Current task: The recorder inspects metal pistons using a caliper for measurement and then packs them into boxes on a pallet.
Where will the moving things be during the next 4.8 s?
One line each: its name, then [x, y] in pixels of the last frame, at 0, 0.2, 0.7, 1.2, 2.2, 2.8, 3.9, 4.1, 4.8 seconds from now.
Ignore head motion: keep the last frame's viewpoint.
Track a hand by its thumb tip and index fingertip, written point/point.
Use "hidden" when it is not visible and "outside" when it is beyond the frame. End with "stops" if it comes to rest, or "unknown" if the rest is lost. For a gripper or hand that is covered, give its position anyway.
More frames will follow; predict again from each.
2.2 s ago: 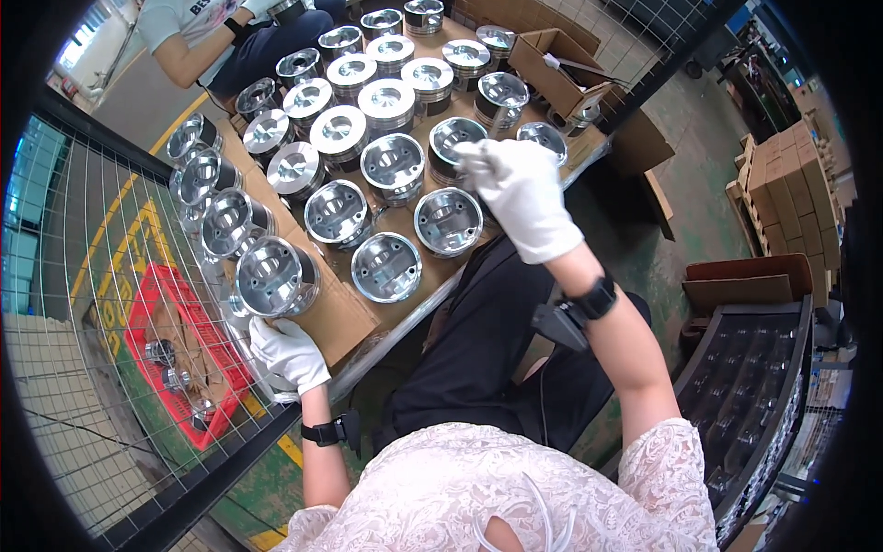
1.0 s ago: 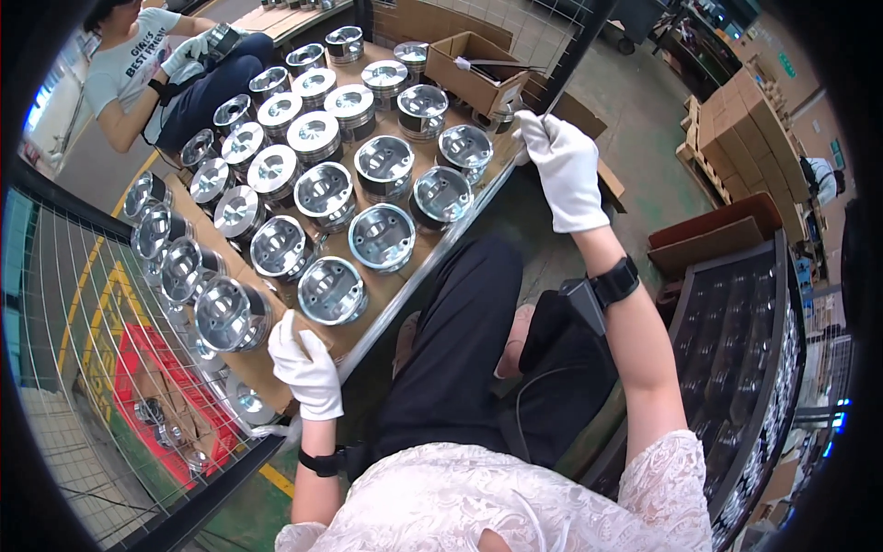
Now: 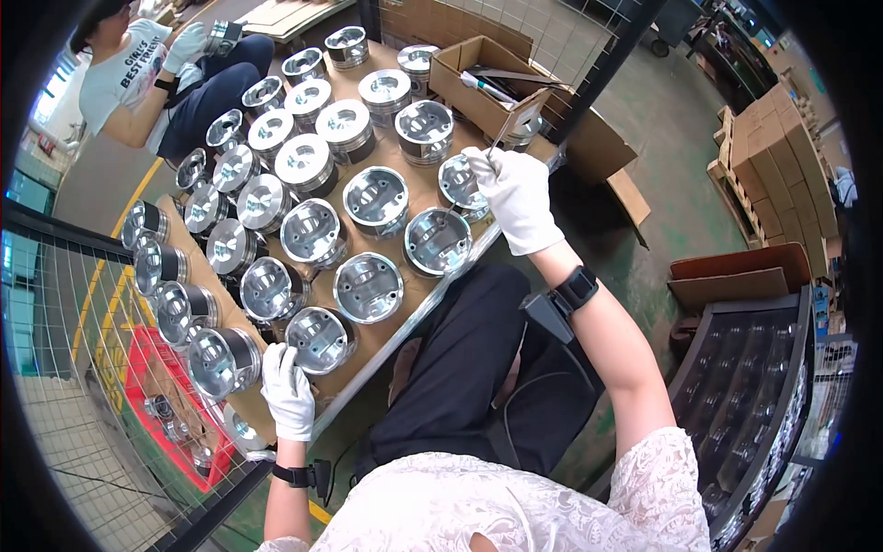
thin metal rod: [493, 149] [489, 158] [474, 170] [442, 181] [489, 208] [408, 121] [372, 126] [368, 130] [334, 141]
right hand: [471, 165]/[481, 172] [470, 168]/[482, 176] [456, 177]/[465, 182] [425, 196]/[437, 204] [476, 215]/[484, 218] [392, 129]/[411, 139] [361, 134]/[379, 139] [356, 130]/[376, 134] [328, 153]/[346, 156]

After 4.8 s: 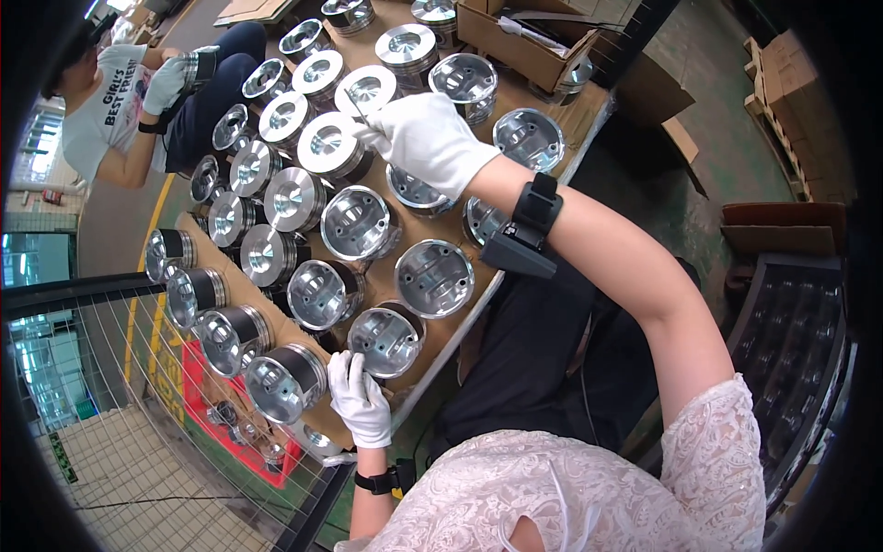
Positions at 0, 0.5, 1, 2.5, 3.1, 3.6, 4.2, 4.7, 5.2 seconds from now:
thin metal rod: [364, 119] [417, 36] [555, 66] [607, 66] hidden hidden outside [431, 29] [436, 27]
right hand: [361, 135]/[382, 134] outside/[407, 9] [557, 47]/[543, 37] [599, 56]/[589, 47] [529, 11]/[530, 17] outside/[497, 1] outside [431, 33]/[437, 30] [428, 26]/[434, 25]

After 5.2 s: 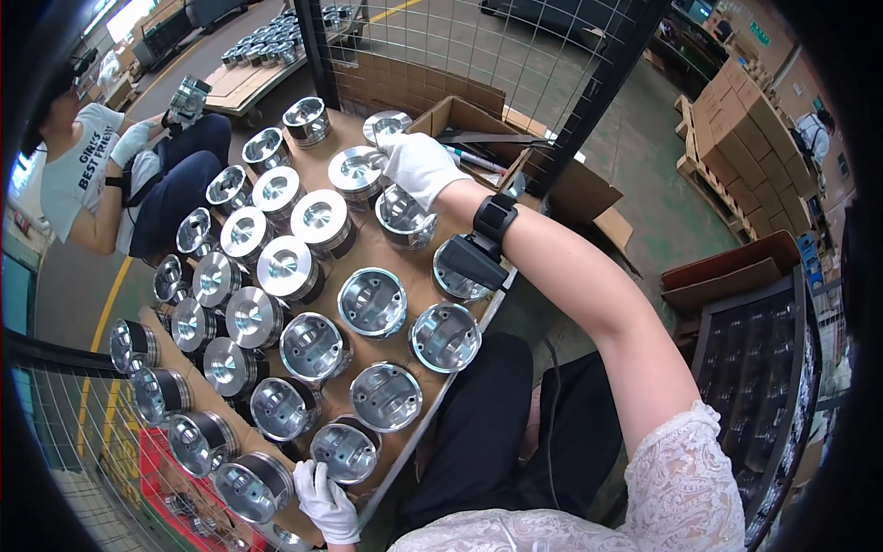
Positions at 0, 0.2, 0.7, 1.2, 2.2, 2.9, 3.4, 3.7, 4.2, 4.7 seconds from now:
thin metal rod: [382, 157] [399, 129] [412, 142] [431, 139] hidden hidden hidden hidden hidden hidden
shiny metal piston: [386, 396] [386, 396] [386, 396] [386, 396] [386, 396] [416, 388] [610, 405] [608, 377] [607, 398] hidden
shiny metal piston: [346, 448] [346, 448] [346, 448] [346, 448] [340, 451] [336, 414] [469, 410] [524, 390] [569, 432] [662, 382]
left hand: [330, 484]/[322, 469] [330, 486]/[322, 470] [328, 487]/[321, 470] [328, 485]/[320, 468] [359, 467]/[349, 453] [367, 418]/[360, 415] [443, 425]/[432, 394] [517, 388]/[505, 351] [545, 379]/[590, 372] [691, 371]/[665, 322]
right hand: [375, 157]/[380, 154] [396, 97]/[394, 98] [412, 142]/[411, 140] [425, 114]/[420, 123] [424, 435]/[412, 421] [418, 433]/[415, 422] [612, 397]/[605, 399] [596, 368]/[590, 376] [598, 392]/[592, 396] unknown

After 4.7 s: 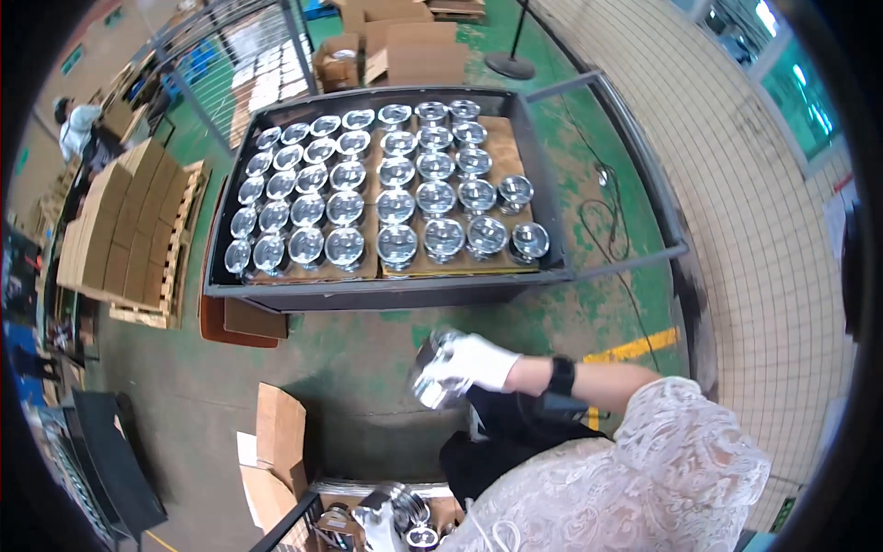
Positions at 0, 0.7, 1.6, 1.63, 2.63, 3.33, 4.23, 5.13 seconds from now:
shiny metal piston: [440, 368] [513, 144] [513, 163] stops
shiny metal piston: [393, 505] [383, 375] [388, 249] [389, 248] [476, 124] [500, 137] stops
left hand: [387, 510]/[370, 506] [374, 395]/[361, 363] [369, 238]/[372, 257] [370, 238]/[372, 256] [473, 123]/[463, 136] [507, 154]/[503, 153] [468, 162]/[466, 155] [407, 168]/[399, 161]
right hand: [432, 371]/[434, 372] [506, 159]/[507, 161] [509, 231]/[511, 232] [510, 233]/[512, 234] [523, 167]/[530, 155] [526, 188]/[539, 185] [529, 186]/[541, 185] [534, 187]/[545, 185]

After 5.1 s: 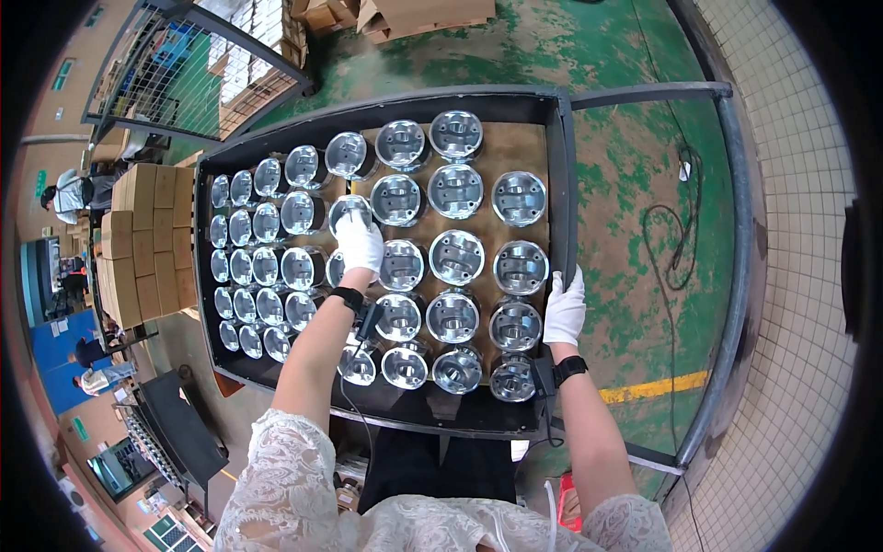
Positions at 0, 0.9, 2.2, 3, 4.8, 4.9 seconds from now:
shiny metal piston: hidden hidden [391, 521] [399, 516] [324, 451] [313, 451]
shiny metal piston: hidden hidden [372, 520] [375, 513] [542, 157] [530, 132]
left hand: [377, 224]/[367, 214] [392, 272]/[387, 264] [458, 509]/[471, 503] [407, 489]/[408, 488] [305, 420]/[329, 427] [303, 407]/[326, 415]
right hand: [557, 274]/[578, 265] [566, 264]/[589, 254] [339, 470]/[341, 470] [385, 491]/[384, 488] [515, 176]/[535, 178] [517, 152]/[533, 153]

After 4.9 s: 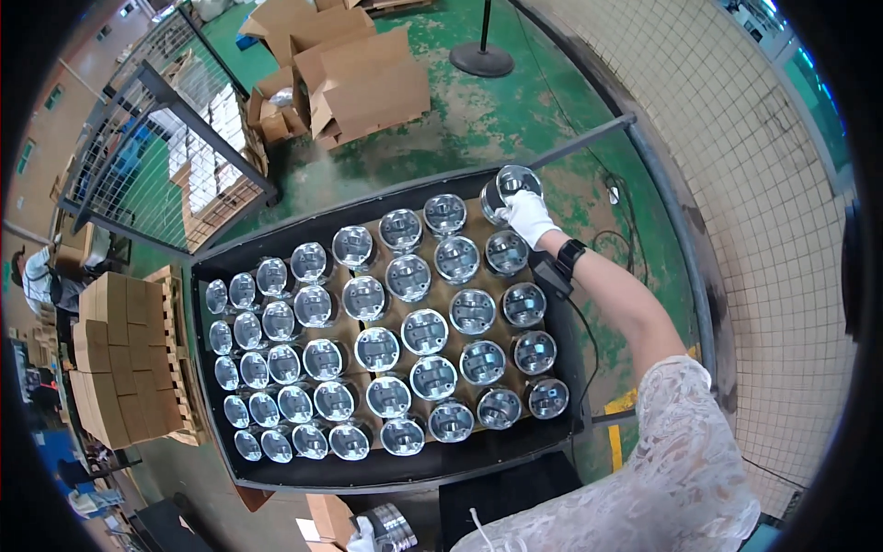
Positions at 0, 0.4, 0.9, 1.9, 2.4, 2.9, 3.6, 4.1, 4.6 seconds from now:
shiny metal piston: [388, 529] [370, 529] [427, 543] outside outside outside hidden hidden hidden
shiny metal piston: [510, 193] [490, 207] [487, 212] hidden hidden hidden hidden hidden hidden
stack of divider sheets: [251, 497] [251, 497] [251, 497] [251, 497] [251, 497] [251, 497] [251, 497] [239, 435] [226, 442]
left hand: [362, 491]/[386, 493] [353, 494]/[369, 498] [406, 541]/[408, 545] [476, 551]/[474, 548] outside outside [303, 531]/[305, 527] [265, 480]/[274, 484] [244, 470]/[256, 479]
right hand: [496, 215]/[506, 212] [480, 229]/[488, 226] [481, 363]/[473, 353] [447, 508]/[444, 503] [411, 531]/[412, 523] [389, 538]/[391, 530] [296, 504]/[298, 499] [239, 470]/[240, 465] [219, 427]/[231, 421]

